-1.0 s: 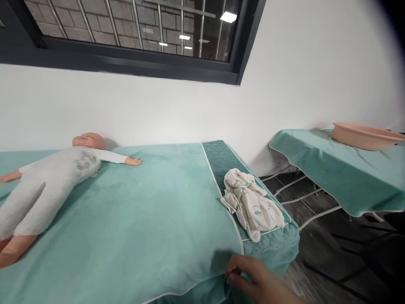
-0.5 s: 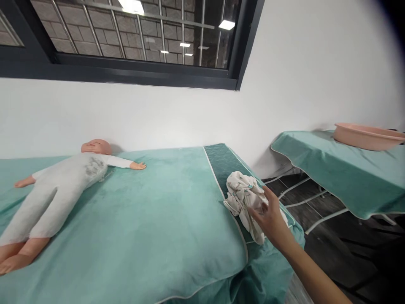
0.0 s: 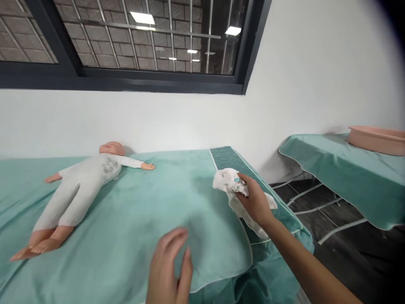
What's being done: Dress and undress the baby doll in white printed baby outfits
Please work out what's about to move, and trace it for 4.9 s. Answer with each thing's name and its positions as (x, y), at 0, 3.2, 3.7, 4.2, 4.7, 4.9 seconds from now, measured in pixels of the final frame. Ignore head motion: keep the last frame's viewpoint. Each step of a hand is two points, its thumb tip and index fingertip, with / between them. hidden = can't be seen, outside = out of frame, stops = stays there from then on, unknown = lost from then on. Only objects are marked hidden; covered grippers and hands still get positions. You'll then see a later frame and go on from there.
white printed baby shirt: (252, 220) (202, 210) stops
white printed baby pants: (230, 182) (166, 240) (214, 201) (249, 188) (255, 191) (247, 186)
left hand: (191, 245)/(186, 225) (162, 232)/(169, 225) (157, 222)/(168, 223) (157, 221)/(164, 219) (158, 206)/(161, 208) (171, 194)/(171, 196)
right hand: (238, 192)/(238, 175) (180, 231)/(170, 212) (222, 206)/(215, 187) (254, 185)/(252, 180) (254, 184)/(254, 172) (246, 193)/(244, 180)

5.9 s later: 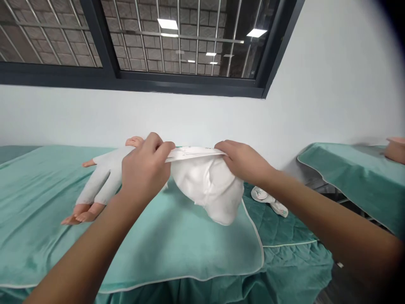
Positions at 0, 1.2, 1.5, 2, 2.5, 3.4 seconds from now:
white printed baby shirt: (206, 179) (194, 203) (194, 200) (193, 190) stops
left hand: (162, 156)/(170, 151) (182, 192)/(185, 187) (181, 181)/(180, 172) (184, 173)/(178, 167) stops
right hand: (227, 155)/(215, 153) (201, 190)/(200, 184) (203, 182)/(206, 173) (197, 173)/(202, 165) (196, 172)/(204, 163) (196, 173)/(203, 167)

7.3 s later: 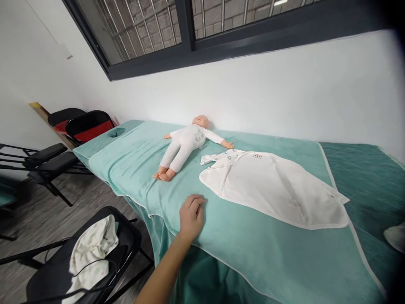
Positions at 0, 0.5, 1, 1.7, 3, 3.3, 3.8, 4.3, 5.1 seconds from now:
white printed baby shirt: (269, 186) (269, 186) (269, 186) (267, 178) (267, 180) (269, 180) (277, 183) stops
left hand: (199, 206)/(207, 204) (199, 205)/(206, 205) (200, 166)/(198, 162) (201, 152)/(204, 148) (214, 172)/(214, 174) (227, 175)/(231, 173) (246, 192)/(248, 184) (243, 195)/(249, 193) (246, 196)/(252, 190)

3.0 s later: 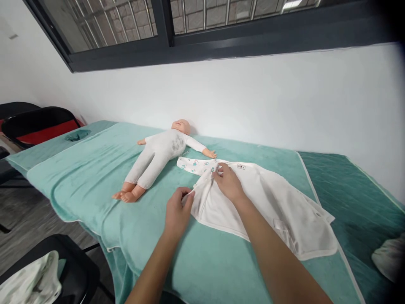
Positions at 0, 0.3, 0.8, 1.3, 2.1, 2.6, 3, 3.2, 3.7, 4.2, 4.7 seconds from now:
white printed baby shirt: (253, 203) (256, 204) (263, 204) (265, 204) (264, 202) (264, 202) (264, 202) (264, 202) (266, 204) (253, 206) (252, 203)
left hand: (191, 193)/(192, 194) (207, 197)/(212, 194) (229, 218)/(231, 208) (225, 223)/(232, 220) (230, 225)/(236, 216) (209, 183)/(213, 176) (185, 172)/(188, 165) (182, 172)/(183, 165) (207, 211)/(213, 203) (208, 212)/(212, 208) (207, 213)/(215, 206)
right hand: (215, 172)/(218, 164) (218, 167)/(223, 158) (233, 173)/(231, 165) (236, 171)/(232, 163) (224, 173)/(219, 163) (218, 177)/(220, 166) (216, 176)/(215, 165) (211, 178)/(213, 167) (228, 168)/(229, 163) (234, 167)/(232, 162) (212, 178)/(211, 167)

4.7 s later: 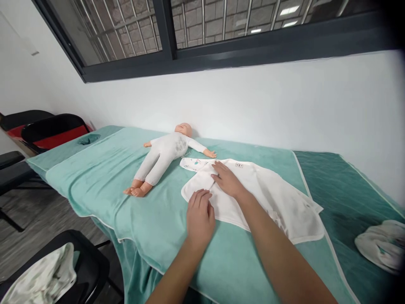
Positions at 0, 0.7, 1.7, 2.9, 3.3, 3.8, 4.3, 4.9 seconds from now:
baby doll: (170, 148) (170, 148) (170, 148) (170, 148) (170, 148) (170, 148) (169, 150) (224, 167)
left hand: (207, 205)/(214, 198) (209, 205)/(215, 202) (214, 209)/(221, 208) (239, 220)/(236, 227) (233, 227)/(232, 233) (135, 167)/(140, 161) (151, 153)/(160, 159) (206, 175)/(211, 168)
right hand: (212, 175)/(211, 165) (219, 171)/(222, 163) (252, 180)/(250, 173) (267, 212)/(269, 195) (275, 270)/(281, 242) (196, 162)/(200, 150) (175, 134)/(183, 135) (230, 136)/(243, 134)

